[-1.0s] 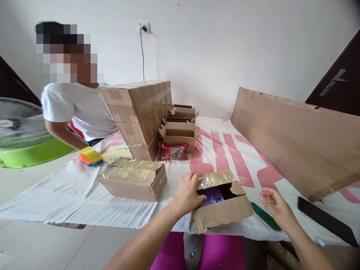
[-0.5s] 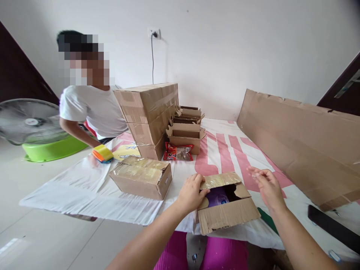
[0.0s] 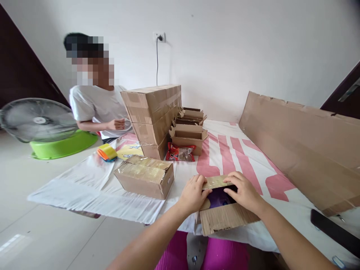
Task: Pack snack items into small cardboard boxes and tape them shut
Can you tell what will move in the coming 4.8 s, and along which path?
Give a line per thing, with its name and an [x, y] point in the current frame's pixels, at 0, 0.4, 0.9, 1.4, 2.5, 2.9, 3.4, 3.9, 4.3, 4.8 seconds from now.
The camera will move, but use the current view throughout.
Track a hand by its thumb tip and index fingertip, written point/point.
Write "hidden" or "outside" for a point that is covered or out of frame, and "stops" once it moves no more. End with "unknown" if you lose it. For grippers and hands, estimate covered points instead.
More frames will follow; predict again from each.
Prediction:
small cardboard box with tape: [226, 205] [225, 206] [226, 205] [228, 205] [223, 202] [222, 204] [223, 203] [224, 203] [226, 208] [222, 198]
left hand: [209, 189]/[207, 185] [209, 189]/[206, 186] [208, 190]/[206, 186] [208, 190]/[207, 187] [207, 191]/[209, 186] [207, 193]/[211, 187] [208, 194]/[211, 190] [210, 198]/[211, 194] [213, 216]/[217, 219] [210, 207]/[207, 195]
right hand: [227, 188]/[224, 183] [219, 185]/[218, 188] [239, 178]/[233, 171] [246, 179]/[245, 176] [248, 196]/[250, 203] [247, 197]/[247, 196] [294, 225]/[299, 225] [305, 247]/[309, 251] [310, 239]/[311, 236] [219, 218]/[215, 205]

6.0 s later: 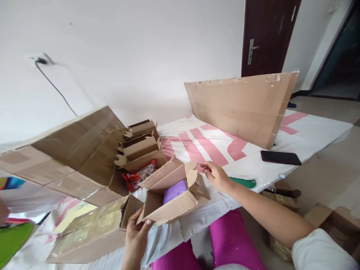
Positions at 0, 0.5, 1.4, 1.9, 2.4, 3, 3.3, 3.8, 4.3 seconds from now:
small cardboard box with tape: [173, 194] [169, 196] [172, 197] [174, 198] [192, 195] [198, 194] [188, 182] [152, 178] [152, 181]
purple tissue pack: [175, 192] [175, 192] [175, 192] [175, 192] [175, 192] [187, 196] [180, 182] [197, 179] [203, 188]
right hand: [204, 171]/[198, 167] [201, 183]/[198, 184] [289, 175]/[287, 174] [282, 181]/[276, 177] [252, 160]/[249, 155] [199, 191]/[198, 189] [189, 169]/[186, 170] [208, 164]/[209, 164] [215, 190]/[217, 184]

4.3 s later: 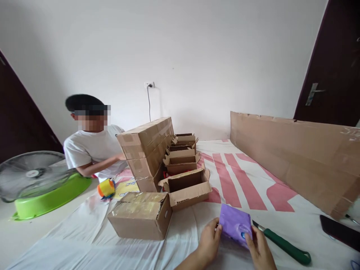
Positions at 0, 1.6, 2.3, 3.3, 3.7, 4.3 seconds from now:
small cardboard box with tape: [187, 189] hidden [181, 179] [180, 171] stops
purple tissue pack: [236, 224] [229, 208] [229, 209] [186, 184] [179, 186] [181, 186]
right hand: [248, 234]/[249, 227] [236, 204]/[239, 202] [236, 204]/[239, 202] [228, 212]/[228, 207] [228, 212]/[228, 209] [227, 213]/[228, 212]

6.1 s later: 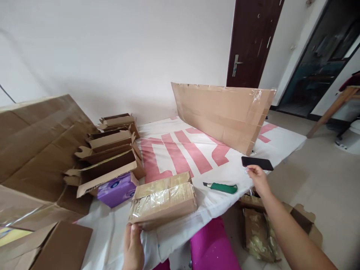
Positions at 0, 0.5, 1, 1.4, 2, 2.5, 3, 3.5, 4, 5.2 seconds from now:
small cardboard box with tape: hidden [162, 200] [165, 199] [175, 199] [171, 200] [172, 204] [171, 201] [172, 201] [173, 204] [176, 199]
green utility knife: [222, 187] [222, 187] [222, 187] [217, 187] [193, 172] [149, 199] [194, 173] [206, 169] [216, 184] [215, 183]
right hand: [244, 170]/[246, 168] [253, 171]/[256, 172] [251, 166]/[251, 166] [219, 191]/[214, 184] [194, 175]/[189, 168] [157, 196]/[151, 198] [188, 177]/[184, 182] [210, 167]/[206, 167] [213, 181]/[211, 179] [179, 214]/[177, 206]

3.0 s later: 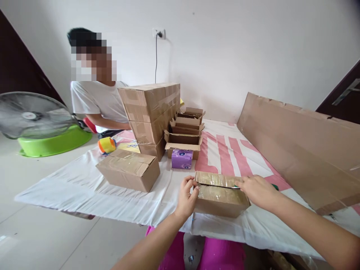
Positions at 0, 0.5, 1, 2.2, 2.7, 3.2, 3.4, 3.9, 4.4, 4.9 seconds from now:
green utility knife: [256, 186] [265, 191] [263, 213] [271, 213] stops
left hand: [197, 186]/[198, 189] [198, 186]/[199, 188] [192, 208]/[202, 206] [193, 194]/[194, 185] [184, 190]/[184, 191] [207, 217]/[211, 215] [207, 210]/[210, 203] [207, 203]/[209, 199] [209, 193]/[206, 182] [207, 182]/[206, 176]
right hand: [246, 186]/[238, 187] [270, 192]/[262, 188] [260, 207]/[256, 203] [225, 210]/[224, 201] [225, 212]/[224, 199] [281, 212]/[277, 216] [333, 227]/[331, 238] unknown

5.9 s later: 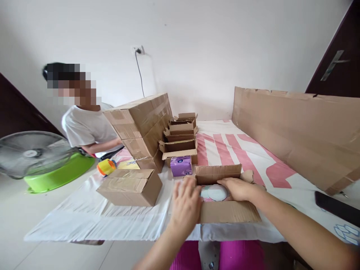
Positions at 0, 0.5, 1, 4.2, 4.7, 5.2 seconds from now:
small cardboard box with tape: [225, 195] [217, 196] [204, 191] [178, 151] stops
pink wet wipes pack with white lid: [215, 194] [212, 193] [215, 186] hidden [226, 195] [186, 171]
left hand: [202, 198]/[202, 192] [209, 210]/[211, 210] [193, 201]/[192, 204] [187, 167]/[181, 162] [231, 213]/[224, 180] [187, 180]/[188, 166]
right hand: [226, 201]/[217, 186] [223, 197]/[214, 185] [227, 185]/[223, 170] unknown

